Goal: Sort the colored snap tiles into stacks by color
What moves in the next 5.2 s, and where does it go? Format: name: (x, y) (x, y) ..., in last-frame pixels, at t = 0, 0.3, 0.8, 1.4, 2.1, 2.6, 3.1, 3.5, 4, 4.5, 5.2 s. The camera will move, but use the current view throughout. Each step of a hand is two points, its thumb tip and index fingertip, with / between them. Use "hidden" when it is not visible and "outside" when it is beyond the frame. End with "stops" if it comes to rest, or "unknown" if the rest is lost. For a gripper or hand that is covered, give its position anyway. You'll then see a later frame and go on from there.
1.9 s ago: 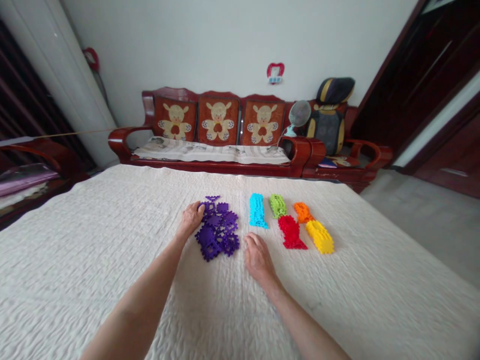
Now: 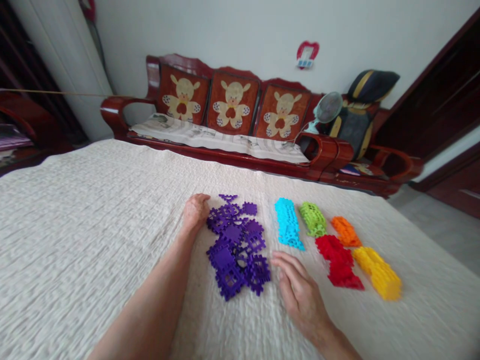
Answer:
solid purple square tile: (250, 209) (250, 209) (256, 202) (258, 203) stops
purple square cutout tile: (229, 211) (229, 211) (229, 211) (229, 211) (229, 211) (227, 211) (231, 206) (261, 200) (262, 202) hidden hidden
right hand: (284, 269)/(269, 257) (258, 211)/(249, 204) (260, 202)/(253, 201) (260, 209)/(255, 200) (246, 208)/(238, 201) (233, 216)/(221, 207) (234, 210)/(223, 200) (264, 202)/(256, 192) (264, 209)/(257, 196) (251, 209)/(240, 201) (244, 208)/(237, 199)

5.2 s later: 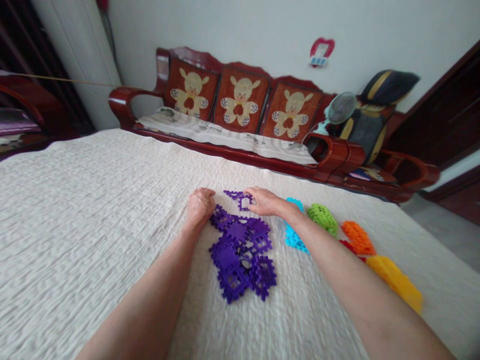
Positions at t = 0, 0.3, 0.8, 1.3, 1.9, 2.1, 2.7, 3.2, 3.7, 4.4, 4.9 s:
purple square frame tile: (245, 202) (244, 202) (262, 186) (268, 201) (267, 200) (266, 201) (265, 202) (265, 203) (265, 203) hidden hidden
purple square cutout tile: (220, 217) (220, 217) (220, 217) (220, 217) (220, 217) (220, 217) (220, 217) (220, 217) (222, 214) (241, 204) (241, 202)
left hand: (209, 197)/(214, 195) (209, 197)/(214, 195) (209, 196)/(214, 194) (209, 196)/(214, 194) (209, 196)/(214, 195) (209, 197)/(215, 195) (196, 192)/(202, 184) (198, 192)/(204, 184) stops
right hand: (250, 206)/(242, 196) (250, 209)/(241, 200) (262, 197)/(258, 185) (272, 208)/(267, 195) (270, 210)/(262, 195) (271, 210)/(262, 198) (237, 199)/(231, 193) (221, 213)/(226, 204) (225, 213)/(219, 209) (243, 204)/(246, 201) (243, 207)/(243, 200)

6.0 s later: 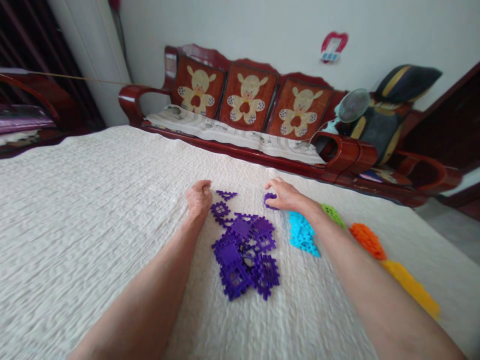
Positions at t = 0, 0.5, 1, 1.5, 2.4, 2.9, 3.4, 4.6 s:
purple square lattice tile: (220, 210) (216, 208) (236, 193) (245, 201) (272, 199) (269, 199) (265, 194) (272, 206)
left hand: (204, 188)/(211, 183) (195, 187)/(201, 180) (198, 186)/(205, 180) (199, 186)/(206, 180) stops
right hand: (268, 202)/(264, 191) (212, 212)/(220, 200) (231, 199)/(237, 189) (253, 206)/(243, 196) (274, 206)/(269, 190) (273, 209)/(264, 193) (268, 204)/(261, 190) (239, 238)/(233, 221)

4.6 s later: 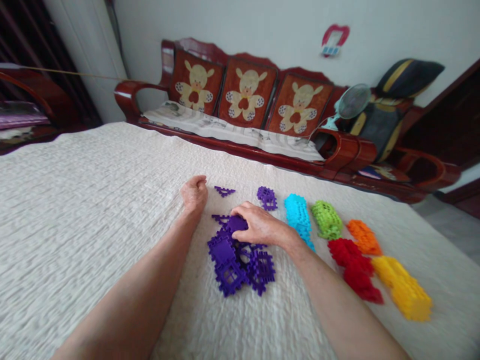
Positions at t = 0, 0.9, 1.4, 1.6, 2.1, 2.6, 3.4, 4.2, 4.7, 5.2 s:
purple square lattice tile: (269, 203) (267, 203) (272, 191) (274, 186) (265, 192) (262, 192) (266, 193) stops
solid purple square tile: (238, 224) (238, 224) (238, 224) (238, 224) (238, 224) (238, 224) (238, 224) (231, 227) (236, 205) (240, 205)
right hand: (236, 235)/(230, 218) (269, 200)/(274, 194) (264, 199)/(274, 193) (267, 186)/(279, 185) (259, 181)/(273, 180) (264, 203)/(255, 185) (250, 214)/(243, 203) (233, 239)/(230, 214) (234, 221)/(234, 196) (244, 214)/(240, 194)

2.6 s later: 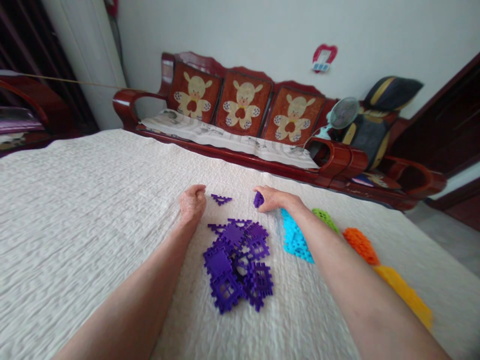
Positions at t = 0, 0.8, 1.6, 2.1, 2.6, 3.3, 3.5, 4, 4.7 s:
solid purple square tile: (233, 235) (233, 235) (228, 237) (233, 214) (236, 214) (240, 211) (260, 195) (262, 201) (263, 202)
right hand: (261, 211)/(252, 193) (247, 223)/(240, 212) (230, 249)/(226, 223) (231, 230)/(230, 205) (241, 223)/(236, 203) (245, 217)/(239, 202) (263, 201)/(258, 187) (269, 202)/(262, 187) (229, 242)/(217, 235)

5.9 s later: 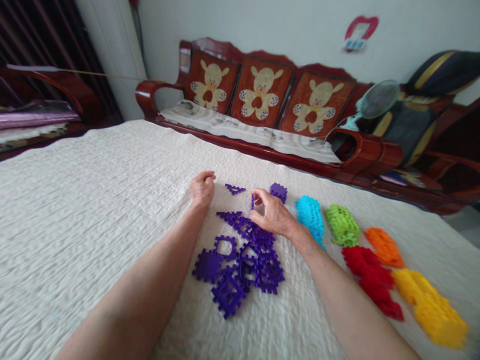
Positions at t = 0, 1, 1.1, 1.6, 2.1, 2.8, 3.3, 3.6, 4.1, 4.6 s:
solid purple square tile: (253, 202) (279, 193) (277, 194) stops
solid purple square tile: (209, 266) (209, 266) (209, 266) (209, 266) (209, 266) (209, 266) (209, 266) (209, 266) (198, 265) (209, 242)
purple square frame tile: (225, 246) (225, 246) (225, 246) (225, 246) (225, 246) (225, 246) (225, 246) (215, 231) (211, 228) hidden
purple square window tile: (229, 293) (229, 293) (229, 293) (229, 293) (229, 293) (229, 293) (229, 293) (229, 293) (237, 274) (243, 260)
bunch of purple cutout tiles: (266, 271) (266, 271) (266, 271) (266, 271) (266, 271) (266, 271) (256, 268) (236, 237) (232, 223) (232, 223)
right hand: (255, 212)/(250, 194) (288, 191)/(281, 187) (286, 193)/(279, 189) (284, 196)/(279, 194) (283, 194)/(280, 193) (254, 214)/(249, 208) (248, 292)/(252, 237) (235, 247)/(234, 216) (211, 310)/(201, 285) (241, 232)/(227, 223)

